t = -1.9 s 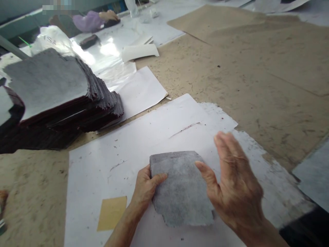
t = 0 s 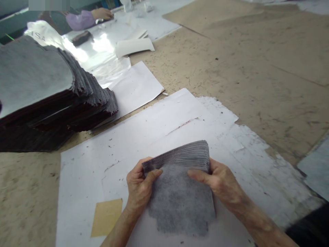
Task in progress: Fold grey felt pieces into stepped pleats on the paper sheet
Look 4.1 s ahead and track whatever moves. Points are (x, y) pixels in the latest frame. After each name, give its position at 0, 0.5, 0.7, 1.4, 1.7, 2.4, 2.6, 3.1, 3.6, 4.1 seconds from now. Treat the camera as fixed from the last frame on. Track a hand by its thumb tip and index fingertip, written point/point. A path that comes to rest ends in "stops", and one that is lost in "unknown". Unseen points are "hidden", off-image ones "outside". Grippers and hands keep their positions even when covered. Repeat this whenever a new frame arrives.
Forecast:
stack of grey felt pieces: (180, 189) (182, 176) (183, 181) (181, 181) (182, 183) (181, 181) (178, 183) (178, 176) (176, 170) (177, 168)
left hand: (160, 169)/(153, 161) (166, 167)/(162, 160) (166, 168)/(161, 158) (177, 183)/(169, 155) (161, 163)/(153, 149) (161, 162)/(155, 159) (161, 166)/(148, 153) (161, 152)/(154, 152) (161, 154)/(161, 149) (160, 152)/(161, 148)
right hand: (190, 167)/(189, 164) (198, 158)/(192, 151) (196, 160)/(201, 149) (196, 183)/(205, 159) (206, 167)/(212, 157) (199, 165)/(203, 160) (194, 167)/(193, 158) (187, 151)/(186, 143) (189, 149)/(187, 143) (184, 150)/(181, 144)

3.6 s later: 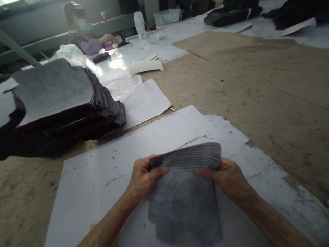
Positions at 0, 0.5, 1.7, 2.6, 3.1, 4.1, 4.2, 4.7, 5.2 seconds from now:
stack of grey felt pieces: (184, 194) (185, 191) (185, 187) (180, 178) (184, 183) (181, 187) (182, 190) (179, 184) (181, 188)
left hand: (168, 172)/(168, 167) (167, 170)/(167, 166) (169, 165)/(165, 152) (181, 183)/(166, 155) (161, 163)/(158, 151) (166, 168)/(164, 150) (166, 168)/(164, 150) (167, 170)/(163, 149) (159, 163)/(158, 148)
right hand: (198, 170)/(196, 163) (193, 171)/(189, 163) (196, 163)/(192, 151) (185, 177)/(186, 155) (197, 151)/(194, 144) (180, 242)/(171, 200) outside/(170, 208) (186, 228)/(179, 191) (182, 183)/(181, 158)

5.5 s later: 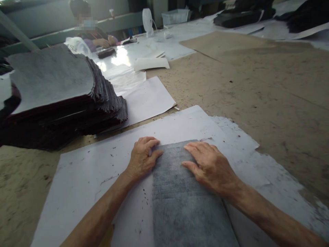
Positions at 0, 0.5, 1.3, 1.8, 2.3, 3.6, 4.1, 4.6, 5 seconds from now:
stack of grey felt pieces: (186, 194) (187, 192) (186, 188) (185, 186) (185, 188) (185, 189) (184, 197) (188, 200) (188, 197)
left hand: (160, 150)/(160, 144) (166, 161)/(163, 152) (156, 165)/(150, 175) (155, 167)/(153, 166) (156, 166)/(158, 155) (156, 159)/(153, 167) (192, 228)/(173, 182) (162, 178)/(162, 167) (161, 177)/(155, 176)
right hand: (185, 159)/(185, 148) (183, 161)/(187, 148) (200, 164)/(218, 175) (205, 164)/(209, 165) (201, 161)/(199, 149) (203, 160)/(211, 167) (190, 210)/(188, 178) (198, 172)/(195, 162) (200, 172)/(211, 175)

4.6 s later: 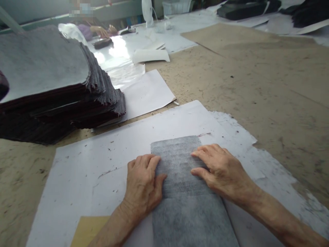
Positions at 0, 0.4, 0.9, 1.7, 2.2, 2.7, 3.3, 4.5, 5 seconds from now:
stack of grey felt pieces: (185, 192) (185, 189) (186, 190) (185, 187) (185, 185) (184, 185) (185, 189) (188, 199) (189, 200)
left hand: (160, 171)/(161, 161) (159, 170)/(153, 169) (155, 167)/(153, 173) (157, 168)/(156, 158) (155, 167)/(151, 173) (154, 169)/(150, 174) (154, 172)/(152, 163) (157, 172)/(151, 180) (162, 183)/(158, 170)
right hand: (196, 166)/(193, 156) (198, 166)/(208, 168) (203, 166)/(219, 176) (203, 166)/(199, 152) (204, 167)/(220, 180) (203, 168)/(219, 179) (213, 167)/(213, 161) (205, 170)/(218, 181) (210, 176)/(207, 164)

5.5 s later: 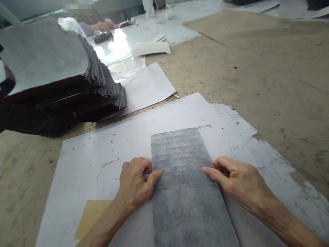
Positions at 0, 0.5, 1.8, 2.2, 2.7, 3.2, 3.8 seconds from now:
stack of grey felt pieces: (186, 187) (186, 188) (182, 191) (185, 196) (189, 196) (188, 197) (187, 187)
left hand: (159, 170)/(149, 176) (156, 168)/(150, 177) (175, 215)/(162, 179) (164, 199)/(163, 178) (167, 185)/(168, 169) (167, 181)/(162, 165) (170, 180)/(166, 162)
right hand: (205, 167)/(219, 176) (207, 167)/(219, 178) (180, 227)/(175, 194) (207, 198)/(197, 185) (209, 174)/(201, 166) (201, 177)/(198, 163) (211, 159)/(209, 153)

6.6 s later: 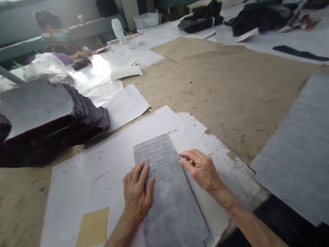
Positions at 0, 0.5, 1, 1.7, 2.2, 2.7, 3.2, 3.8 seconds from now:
stack of grey felt pieces: (167, 193) (164, 190) (164, 189) (162, 188) (152, 175) (152, 175) (152, 175) (161, 176)
smaller stack of grey felt pieces: hidden hidden hidden hidden hidden (76, 221) (84, 205) (84, 205)
left hand: (150, 178)/(149, 164) (146, 179)/(141, 169) (147, 178)/(141, 178) (141, 185)/(139, 192) unknown
right hand: (183, 158)/(179, 155) (175, 166)/(171, 155) (175, 165)/(180, 165) (177, 168)/(187, 177) unknown

